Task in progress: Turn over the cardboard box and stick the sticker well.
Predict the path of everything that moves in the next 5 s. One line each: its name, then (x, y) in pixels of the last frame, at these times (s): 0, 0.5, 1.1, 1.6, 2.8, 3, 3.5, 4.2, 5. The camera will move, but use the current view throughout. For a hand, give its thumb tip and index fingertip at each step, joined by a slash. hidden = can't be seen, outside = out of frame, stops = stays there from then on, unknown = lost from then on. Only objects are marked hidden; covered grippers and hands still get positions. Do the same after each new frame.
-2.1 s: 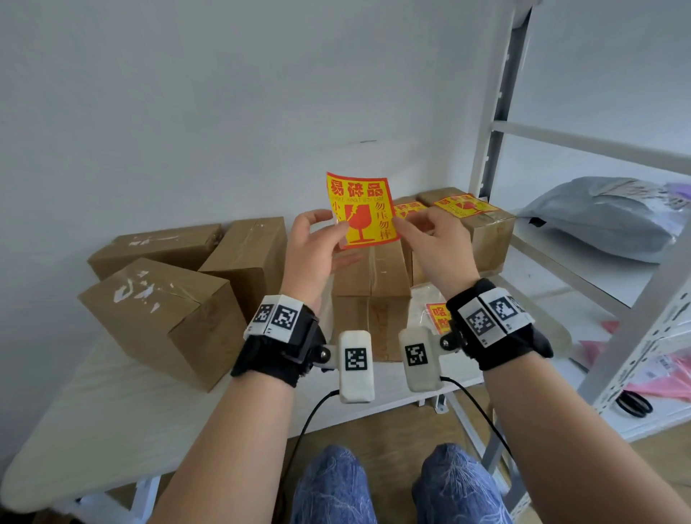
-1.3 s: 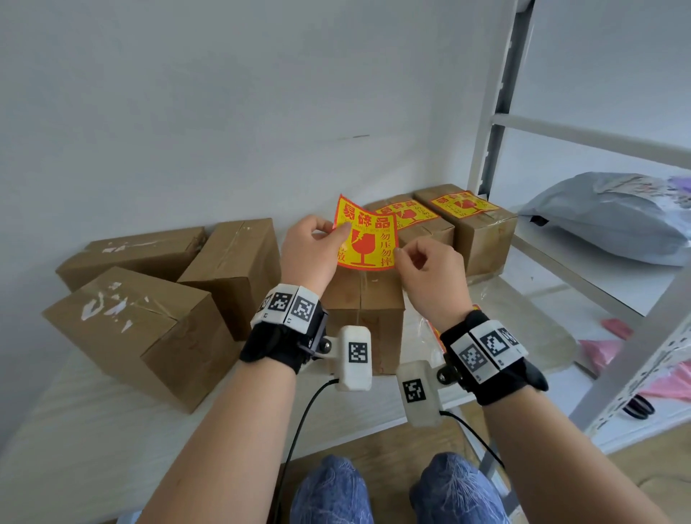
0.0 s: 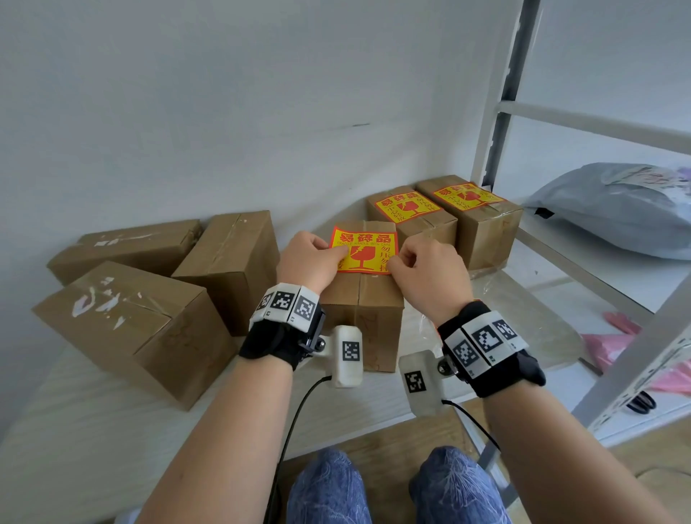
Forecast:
taped brown cardboard box: (364, 303) (362, 298) (369, 276) (365, 226) (371, 235) stops
yellow and red fragile sticker: (364, 251) (363, 252) (359, 226) (359, 197) (359, 208) stops
cardboard box with white label scraps: (138, 332) (138, 332) (138, 332) (138, 332) (138, 332) (162, 328) (164, 310) (326, 251) (385, 275)
left hand: (345, 240)/(328, 244) (348, 244)/(334, 226) (343, 238)/(349, 254) (360, 230)/(358, 217) (198, 227)/(192, 224) (153, 287)/(99, 260) (151, 287)/(96, 259) (304, 247)/(280, 210) (371, 294)/(336, 244)
right hand: (395, 256)/(404, 274) (388, 247)/(384, 228) (394, 223)/(387, 240) (390, 211)/(386, 221) (248, 250)/(268, 215) (185, 292)/(200, 273) (190, 285)/(198, 258) (375, 247)/(370, 215) (407, 293)/(440, 234)

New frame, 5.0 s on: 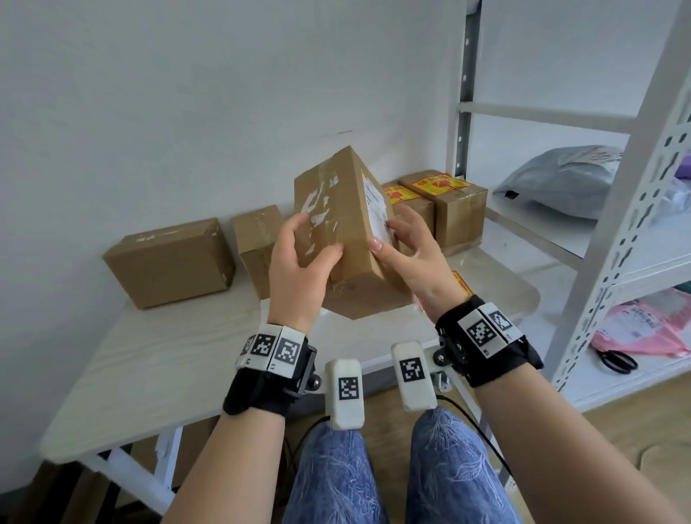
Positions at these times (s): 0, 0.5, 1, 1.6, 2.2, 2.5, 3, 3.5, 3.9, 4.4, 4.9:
cardboard box with white label scraps: (351, 232) (336, 278) (329, 286) (319, 291) (323, 278) (317, 274) (308, 275) stops
clear plastic bag of stickers: (460, 283) (460, 283) (460, 283) (460, 283) (460, 283) (460, 283) (460, 283) (441, 286) (434, 282) (427, 276) (417, 272)
left hand: (337, 241)/(314, 211) (343, 256)/(307, 233) (325, 252)/(299, 244) (321, 257)/(293, 246) (322, 247)/(290, 234) (318, 244)/(294, 234) (401, 216)/(391, 204) (432, 283)/(422, 292) (411, 292)/(408, 285) (397, 281)/(401, 273) (388, 282)/(392, 278)
right hand: (363, 238)/(397, 204) (339, 260)/(352, 233) (340, 248)/(331, 236) (336, 253)/(333, 241) (342, 238)/(337, 228) (333, 243)/(334, 237) (447, 235)/(448, 222) (479, 276)/(480, 264) (490, 266)/(486, 257) (470, 268)/(493, 254) (488, 266)/(487, 261)

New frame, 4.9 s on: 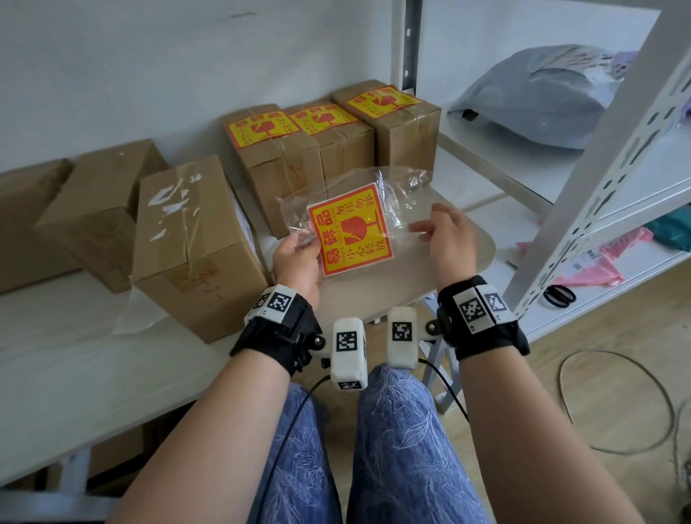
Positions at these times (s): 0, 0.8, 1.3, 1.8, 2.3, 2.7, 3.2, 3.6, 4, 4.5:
clear plastic bag of stickers: (353, 227) (356, 234) (341, 230) (343, 228) (347, 230) (342, 230) (348, 273) stops
yellow and red fragile sticker: hidden hidden hidden hidden (365, 220) (417, 198) (438, 160) (369, 169) (294, 179) (221, 206)
left hand: (318, 239)/(322, 234) (339, 244)/(328, 234) (327, 243)/(324, 234) (329, 238)/(328, 232) (332, 243)/(331, 244) (324, 243)/(322, 247) (356, 218)/(289, 195) (326, 198)/(340, 209) (226, 192)/(232, 194) (182, 215)/(182, 236)
right hand: (439, 214)/(438, 205) (431, 217)/(426, 225) (413, 236)/(391, 227) (369, 230)/(377, 233) (385, 219)/(389, 234) (445, 195)/(436, 208) (470, 160)/(463, 178) (416, 165)/(407, 183) (321, 216)/(324, 213) (226, 222)/(223, 199)

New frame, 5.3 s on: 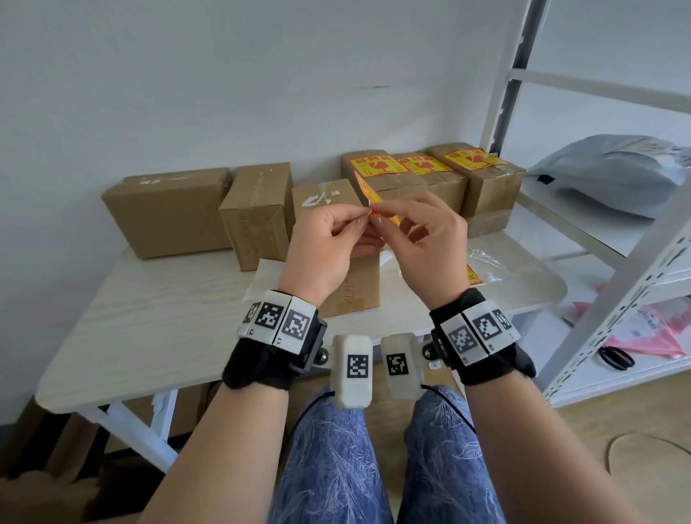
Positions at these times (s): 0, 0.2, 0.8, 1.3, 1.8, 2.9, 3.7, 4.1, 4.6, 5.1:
yellow and red fragile sticker: (375, 200) (373, 210) hidden hidden hidden (350, 184) (341, 193) (328, 181) (310, 150) (311, 168)
white sticker backing paper: hidden hidden hidden hidden hidden (284, 197) (270, 287) stops
left hand: (363, 220)/(381, 215) (365, 222)/(381, 219) (374, 224)/(383, 222) (376, 226)/(384, 224) (376, 227)/(382, 227) (238, 207)/(245, 201) (261, 233)/(238, 214) (332, 212)/(310, 153) (302, 153)/(318, 152) (314, 162)/(320, 178)
right hand: (381, 214)/(375, 206) (382, 218)/(376, 208) (392, 222)/(382, 216) (392, 220)/(383, 218) (391, 220)/(383, 220) (389, 177)/(378, 179) (377, 165)/(361, 174) (356, 151)/(344, 163) (332, 134)/(332, 161) (346, 178)/(343, 169)

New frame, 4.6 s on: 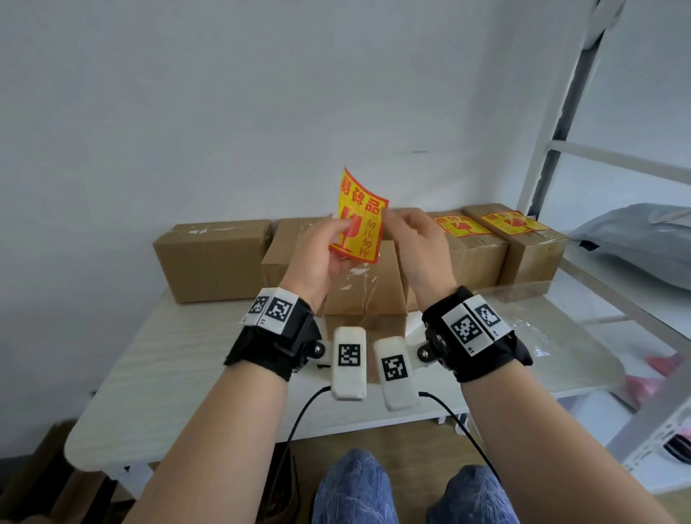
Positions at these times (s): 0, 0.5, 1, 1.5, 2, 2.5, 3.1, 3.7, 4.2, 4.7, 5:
cardboard box with white label scraps: (366, 305) (366, 305) (366, 305) (366, 305) (366, 305) (369, 310) (370, 314) (373, 277) (377, 232) (378, 222) (374, 228)
yellow and red fragile sticker: (360, 218) (357, 233) (365, 257) (371, 268) (372, 269) (372, 272) (374, 276) (375, 235) (370, 194) (374, 200) (370, 212)
left hand: (352, 221)/(367, 220) (361, 228)/(365, 242) (343, 250)/(340, 267) (344, 251)/(344, 273) (339, 262)/(339, 279) (341, 260)/(349, 238) (341, 265)/(342, 264) (343, 233)/(351, 236) (367, 211)/(359, 194) (370, 233)/(348, 202) (365, 248)/(343, 213)
right hand: (383, 206)/(380, 229) (391, 243)/(389, 236) (396, 252)/(394, 247) (399, 261)/(394, 250) (396, 264)/(398, 253) (390, 266)/(392, 253) (407, 280)/(397, 293) (394, 242)/(385, 259) (391, 236)/(392, 208) (384, 256)/(392, 214) (383, 270)/(396, 212)

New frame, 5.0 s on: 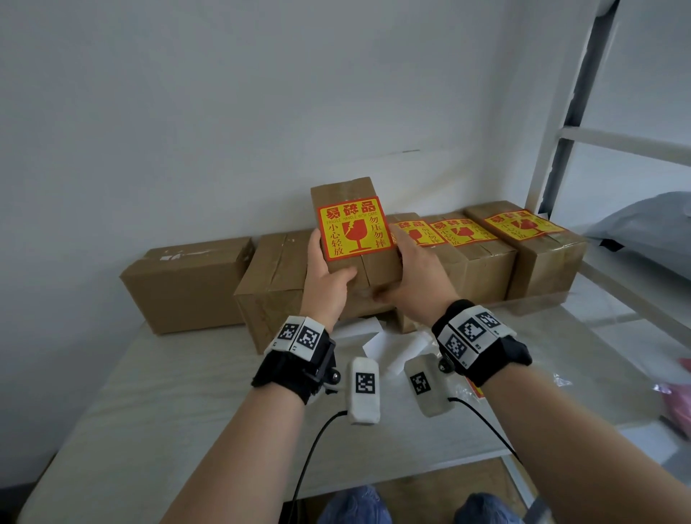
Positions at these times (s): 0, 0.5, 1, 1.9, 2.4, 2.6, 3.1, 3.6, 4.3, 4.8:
cardboard box with white label scraps: (356, 248) (357, 261) (370, 289) (356, 303) stops
plain brown cardboard box: (274, 284) (274, 284) (274, 284) (274, 284) (276, 289) (256, 248) (381, 302) (381, 389) (303, 375) (280, 357)
yellow and red fragile sticker: (354, 228) (356, 245) (359, 252) (352, 247) stops
left hand: (351, 269)/(324, 230) (364, 275)/(329, 255) (366, 272)/(336, 260) (348, 255)/(305, 227) (302, 290)/(245, 279) (294, 273)/(222, 251) (456, 334)/(341, 285) (348, 332)/(316, 313) (262, 354)/(273, 330) (198, 364)/(221, 339)
right hand: (372, 294)/(383, 226) (382, 306)/(381, 242) (389, 296)/(406, 257) (405, 279)/(419, 241) (349, 310)/(352, 271) (343, 305)/(350, 264) (449, 304)/(441, 248) (434, 347)/(410, 300) (318, 371)/(326, 345) (333, 381)/(324, 364)

